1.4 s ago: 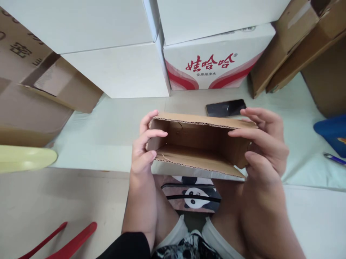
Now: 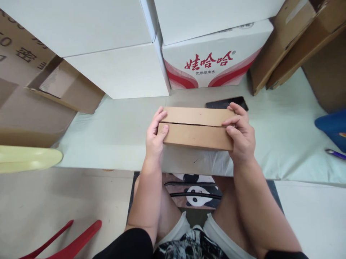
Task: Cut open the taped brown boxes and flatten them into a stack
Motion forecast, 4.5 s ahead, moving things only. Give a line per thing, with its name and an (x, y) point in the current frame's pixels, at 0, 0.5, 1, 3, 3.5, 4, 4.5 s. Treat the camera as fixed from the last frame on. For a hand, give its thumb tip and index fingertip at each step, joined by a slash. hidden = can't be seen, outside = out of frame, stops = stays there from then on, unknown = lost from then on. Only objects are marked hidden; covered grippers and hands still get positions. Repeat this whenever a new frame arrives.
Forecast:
taped brown cardboard box: (196, 128) (196, 127) (195, 128) (196, 131) (201, 130) (205, 128) (206, 130)
left hand: (168, 126)/(165, 113) (163, 124)/(164, 116) (162, 131)/(162, 117) unknown
right hand: (224, 127)/(222, 126) (213, 153)/(219, 126) (217, 141)/(216, 126) (232, 128)/(223, 116) (229, 129)/(221, 118) (231, 134)/(232, 131) (296, 109)/(300, 108)

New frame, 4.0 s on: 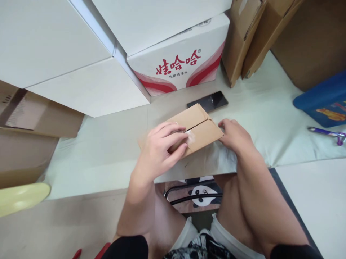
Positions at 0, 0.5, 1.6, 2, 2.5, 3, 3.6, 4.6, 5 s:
taped brown cardboard box: (188, 132) (189, 134) (197, 146) (195, 146) (195, 146) (195, 146) (195, 146) (199, 147) (188, 139)
white utility knife: hidden (261, 104) (247, 123) (242, 123) (238, 130) (236, 128) (240, 127) (247, 113) (249, 110)
left hand: (185, 143)/(190, 139) (189, 163)/(188, 142) (195, 170)/(212, 155) (195, 171)/(211, 155) (195, 172)/(211, 155) (195, 171)/(211, 155) (195, 171)/(210, 155) (195, 170)/(211, 146) (177, 171)/(176, 131)
right hand: (217, 132)/(218, 128) (264, 100)/(269, 98) (237, 124)/(232, 97) (228, 126)/(240, 111) (220, 136)/(238, 127) (218, 129)/(236, 123) (221, 128)/(241, 122) unknown

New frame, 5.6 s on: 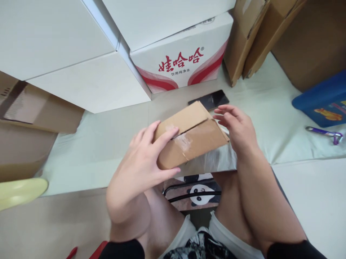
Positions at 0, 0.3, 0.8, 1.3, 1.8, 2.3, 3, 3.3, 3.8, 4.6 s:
taped brown cardboard box: (188, 135) (190, 147) (189, 152) (186, 147) (182, 149) (182, 147) (183, 141) (184, 140) (183, 141) (185, 135)
left hand: (176, 166)/(176, 129) (169, 154)/(171, 130) (167, 152)/(173, 135) (169, 143)/(170, 131) (165, 140)/(165, 132) (165, 142)/(165, 131) (137, 135)/(139, 138) (156, 153)/(163, 133) (156, 151)/(163, 142) (151, 145)/(147, 138)
right hand: (222, 115)/(217, 111) (221, 124)/(217, 125) (223, 126)/(220, 130) (245, 125)/(219, 137) (222, 137)/(199, 137) (218, 139)/(198, 143) (231, 141)/(208, 140) (231, 143)/(209, 141) (230, 144)/(208, 142) (238, 140)/(219, 136)

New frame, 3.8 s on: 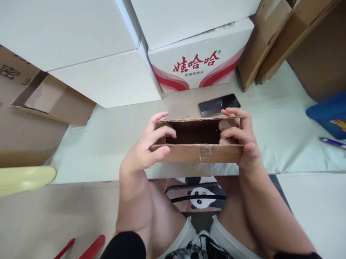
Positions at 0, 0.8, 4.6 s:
left hand: (171, 148)/(175, 140) (167, 142)/(161, 134) unknown
right hand: (248, 146)/(221, 143) (258, 143)/(235, 138) unknown

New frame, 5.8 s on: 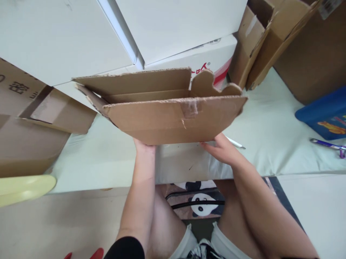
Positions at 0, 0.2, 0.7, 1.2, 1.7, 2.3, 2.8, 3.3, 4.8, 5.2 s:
taped brown cardboard box: (165, 112) (171, 116) (182, 109) (186, 94) (262, 40) (255, 8) outside outside (292, 34) (306, 32)
right hand: (202, 144)/(197, 134) (198, 147)/(197, 143) (200, 142)/(203, 148) (207, 135)/(209, 142) (253, 106)/(236, 103) (265, 101)/(261, 84) (273, 106)/(284, 87) (284, 103)/(280, 92) (299, 110)/(292, 111) (298, 111)/(292, 113)

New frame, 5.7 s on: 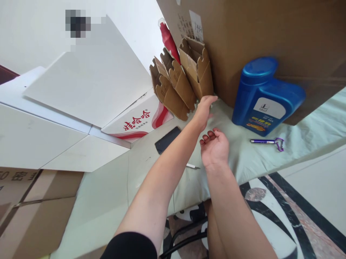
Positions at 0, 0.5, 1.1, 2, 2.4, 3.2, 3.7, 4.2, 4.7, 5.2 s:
open brown cardboard box: (38, 229) (38, 229) (38, 229) (38, 229) (38, 229) (63, 219) (106, 182) (113, 195) (120, 188) (124, 183)
left hand: (213, 97)/(214, 98) (177, 138)/(165, 146) (128, 188)/(125, 191) (62, 241)/(75, 238) (59, 244)/(74, 241) (72, 229)/(83, 230) outside (70, 220)/(70, 224) (79, 215)/(75, 208) (97, 205)/(91, 194)
right hand: (214, 132)/(215, 131) (212, 134)/(213, 133) (171, 156)/(176, 154) (130, 185)/(133, 179) (31, 253)/outside (39, 234)/(51, 226) (93, 200)/(103, 195) (88, 223)/(98, 217) (110, 197)/(102, 189) (108, 201)/(102, 191)

